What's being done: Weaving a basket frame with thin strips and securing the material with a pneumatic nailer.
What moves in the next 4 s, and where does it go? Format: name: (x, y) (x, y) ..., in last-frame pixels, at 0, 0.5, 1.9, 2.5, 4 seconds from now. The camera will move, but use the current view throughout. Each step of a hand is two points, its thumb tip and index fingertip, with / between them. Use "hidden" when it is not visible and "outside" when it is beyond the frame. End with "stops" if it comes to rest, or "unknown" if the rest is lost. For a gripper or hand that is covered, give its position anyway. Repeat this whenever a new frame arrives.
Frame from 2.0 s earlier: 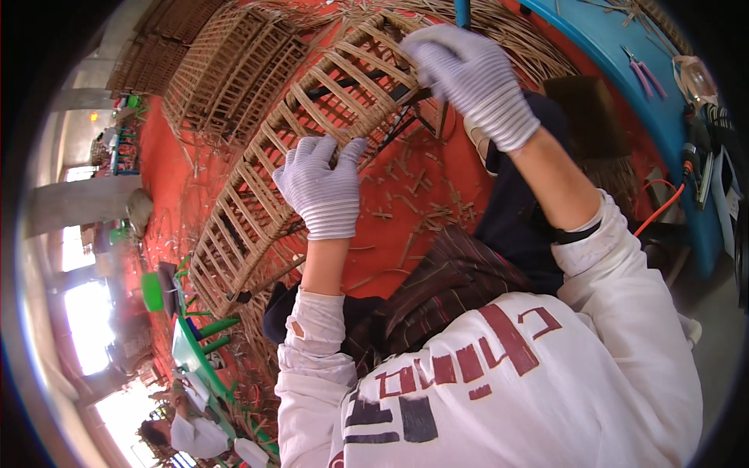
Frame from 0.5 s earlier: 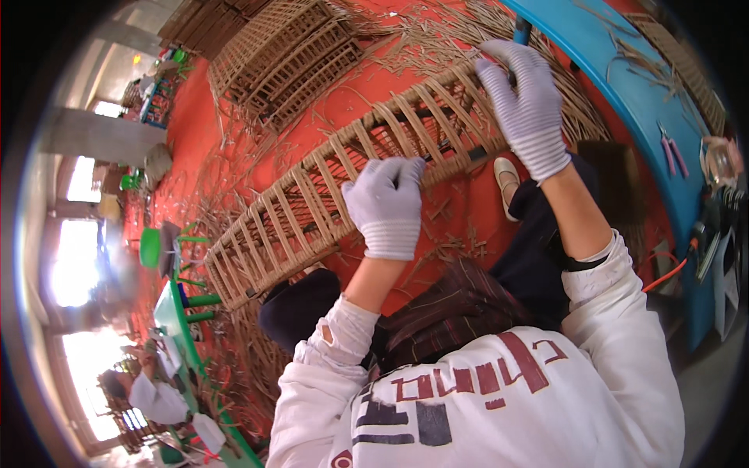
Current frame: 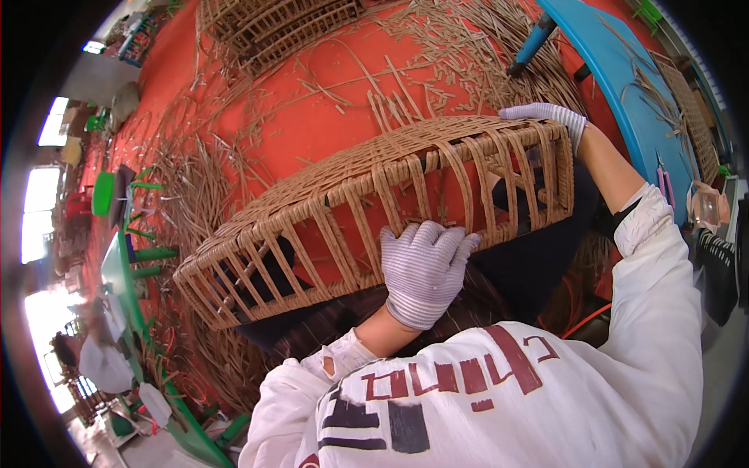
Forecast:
woven basket frame: (380, 211) (325, 166) (335, 148) (331, 150) (288, 154)
left hand: (468, 237)/(457, 239) (386, 219)/(380, 220) (401, 252)/(396, 243) (399, 256)/(395, 247) (274, 185)/(270, 173)
right hand: (503, 109)/(507, 133) (430, 120)/(429, 125) (351, 54)/(354, 53) (343, 54)/(353, 56) (319, 39)/(338, 48)

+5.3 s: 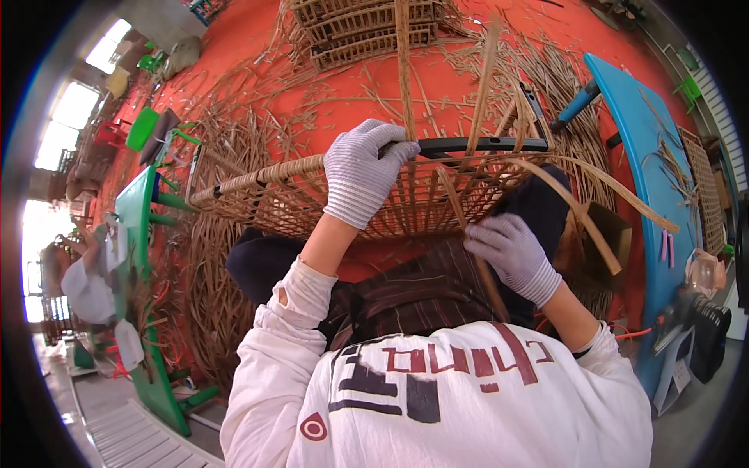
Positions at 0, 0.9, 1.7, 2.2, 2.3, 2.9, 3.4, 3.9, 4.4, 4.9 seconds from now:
woven basket frame: (374, 193) (349, 205) (340, 207) (346, 207) (345, 207) (361, 205) (372, 205) (394, 203) (393, 202) (388, 205)
thin tan weaving strip: (405, 76) (476, 91) (462, 79) (451, 133) (445, 129) (409, 98) (414, 176) (416, 273) (394, 282) (402, 279)
left hand: (410, 148)/(403, 142) (419, 183)/(411, 151) (442, 189)/(409, 173) (440, 186)/(410, 177) (439, 186)/(409, 177) (428, 177)/(421, 158) (413, 173)/(411, 159) (410, 177)/(405, 162) (411, 179)/(413, 160) (414, 177)/(418, 158)
right hand: (491, 253)/(478, 242) (422, 155)/(412, 131) (441, 79)/(411, 105) (441, 56)/(421, 74) (430, 54)/(414, 71) (396, 86)/(387, 97) (429, 201)/(421, 182) (421, 207)/(427, 184) (405, 191)/(402, 188) (407, 190)/(403, 191)

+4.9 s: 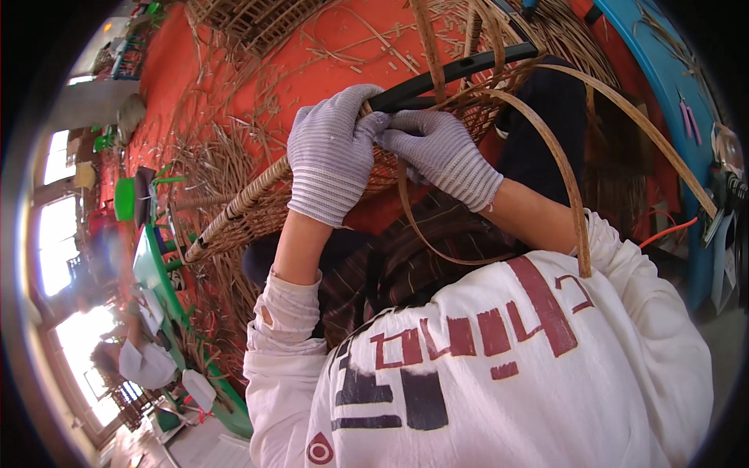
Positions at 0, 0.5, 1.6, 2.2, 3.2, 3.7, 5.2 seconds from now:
woven basket frame: (363, 158) (360, 165) (349, 162) (343, 161) (343, 158) (368, 156) (363, 163)
thin tan weaving strip: (415, 228) (450, 207) (430, 143) (420, 163) (347, 34) (388, 117) (418, 103)
left hand: (378, 115)/(374, 93) (383, 114)/(376, 92) (393, 114)/(381, 89) (397, 107)/(380, 92) (390, 104)/(375, 86) (381, 105)/(369, 92) (393, 109)/(373, 94)
right hand: (378, 132)/(378, 134) (396, 129)/(393, 121) (410, 94)/(419, 124) (402, 88)/(372, 63) (351, 50)/(364, 46) (413, 143)/(407, 113) (406, 63)/(415, 95)

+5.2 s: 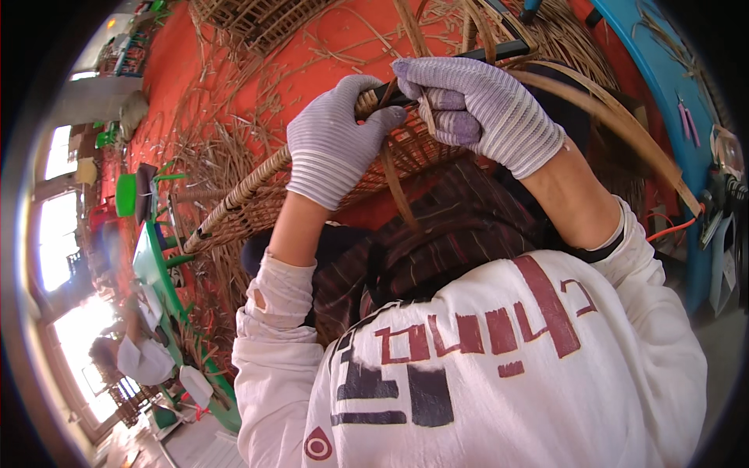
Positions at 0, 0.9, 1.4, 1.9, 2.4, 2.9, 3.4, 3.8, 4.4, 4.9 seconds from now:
woven basket frame: (363, 158) (353, 150) (357, 149) (352, 149) (363, 146) (360, 152) (354, 159) (350, 156) (358, 151) (345, 154)
thin tan weaving strip: (415, 99) (385, 64) (369, 59) (378, 91) (384, 92) (402, 104) (403, 105) (398, 99) (392, 61) (392, 65)
thin tan weaving strip: (411, 223) (411, 223) (411, 223) (411, 223) (411, 223) (411, 223) (411, 223) (411, 223) (423, 38) (453, 224)
left hand: (393, 106)/(374, 91) (411, 102)/(380, 95) (401, 102)/(375, 79) (395, 98)/(386, 87) (393, 99)/(389, 81) (400, 99)/(398, 79) (398, 94)/(400, 76) (404, 97)/(402, 72) (405, 76)/(390, 72) (404, 67)/(393, 73)
right hand: (405, 61)/(413, 92) (369, 61)/(380, 57) (352, 64)/(383, 66) (371, 52)/(385, 48) (438, 111)/(440, 98) (408, 98)/(406, 101) (408, 116)/(412, 121) (415, 90)/(416, 113) (440, 60)/(439, 53) (419, 105)/(405, 87)

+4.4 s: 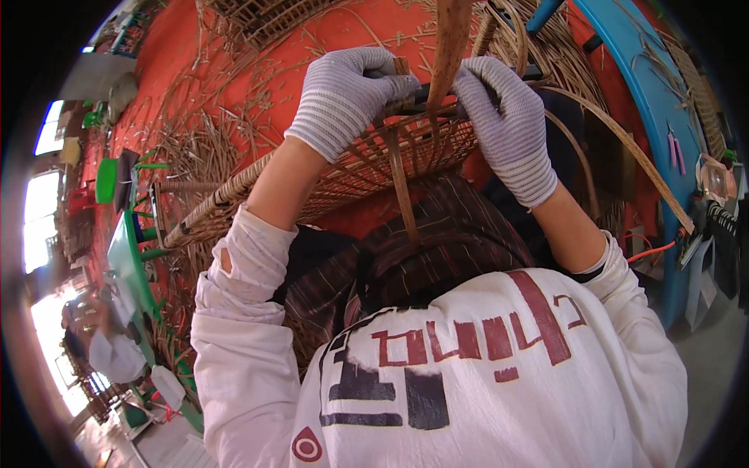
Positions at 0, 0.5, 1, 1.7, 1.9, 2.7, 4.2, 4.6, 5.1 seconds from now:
woven basket frame: (357, 158) (343, 161) (395, 139) (372, 151) (359, 159) (339, 167) (347, 162) (393, 157) (347, 160)
grey pneumatic nailer: (693, 220) (693, 220) (693, 220) (693, 220) (699, 227) (365, 117) (163, 237) (700, 182) (693, 227)
thin tan weaving strip: (400, 70) (399, 74) (311, 73) (372, 80) hidden hidden hidden (341, 108) (377, 114)
thin tan weaving strip: (448, 53) (430, 30) stops
left hand: (411, 87)/(395, 81) (412, 78)/(398, 82) (364, 89)/(348, 100) (403, 85)/(390, 92) (411, 88)/(400, 91) (428, 75)/(413, 80) (423, 70)/(409, 79) (386, 83)/(379, 88) (399, 91)/(393, 97)
right hand: (455, 76)/(453, 68) (426, 119)/(415, 98) (680, 135)/(684, 120) (689, 215)/(695, 218) (699, 203)/(702, 204) (565, 103)/(573, 122) (580, 89)/(558, 92) (680, 172)/(681, 178) (683, 220)/(695, 217)

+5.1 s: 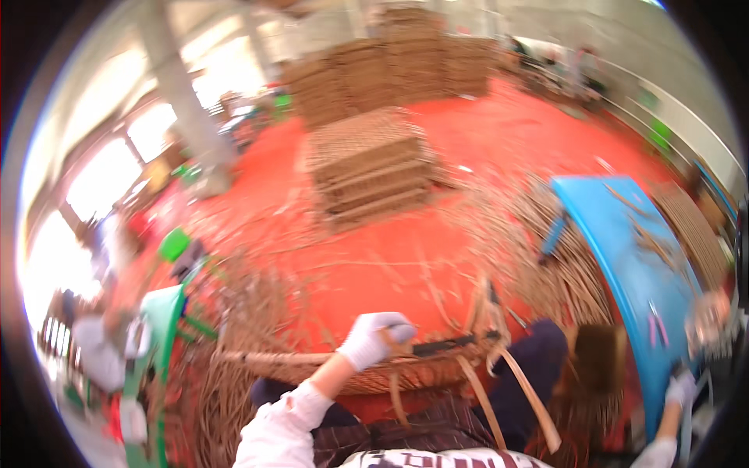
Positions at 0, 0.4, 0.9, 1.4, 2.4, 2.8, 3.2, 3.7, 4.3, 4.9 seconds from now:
grey pneumatic nailer: (685, 380) (684, 384) (683, 394) (678, 422) hidden hidden hidden hidden hidden hidden
pink-handled cutting pliers: (657, 326) (657, 326) (633, 294) (491, 307) (443, 350) (438, 344) (436, 347) (507, 288) (557, 335) (605, 385)
thin tan weaving strip: (396, 342) (406, 327) (409, 326) (409, 328) (411, 333) (409, 332) (410, 334) hidden hidden hidden
left hand: (412, 330)/(409, 331) (411, 328)/(406, 328) (420, 327)/(413, 324) (430, 353)/(416, 327) (412, 329)/(414, 321) (412, 325)/(414, 319) (413, 326)/(414, 321) (384, 308)/(382, 295) (366, 332)/(370, 322) (385, 351)/(384, 332)
right hand: (677, 380)/(690, 368) (649, 326)/(665, 319) (648, 289)/(640, 289) (527, 315)/(492, 284) (479, 357)/(456, 325) (479, 349)/(453, 320) (470, 348)/(447, 323) (526, 283)/(520, 263) (660, 284)/(672, 275) (426, 342)/(419, 318)

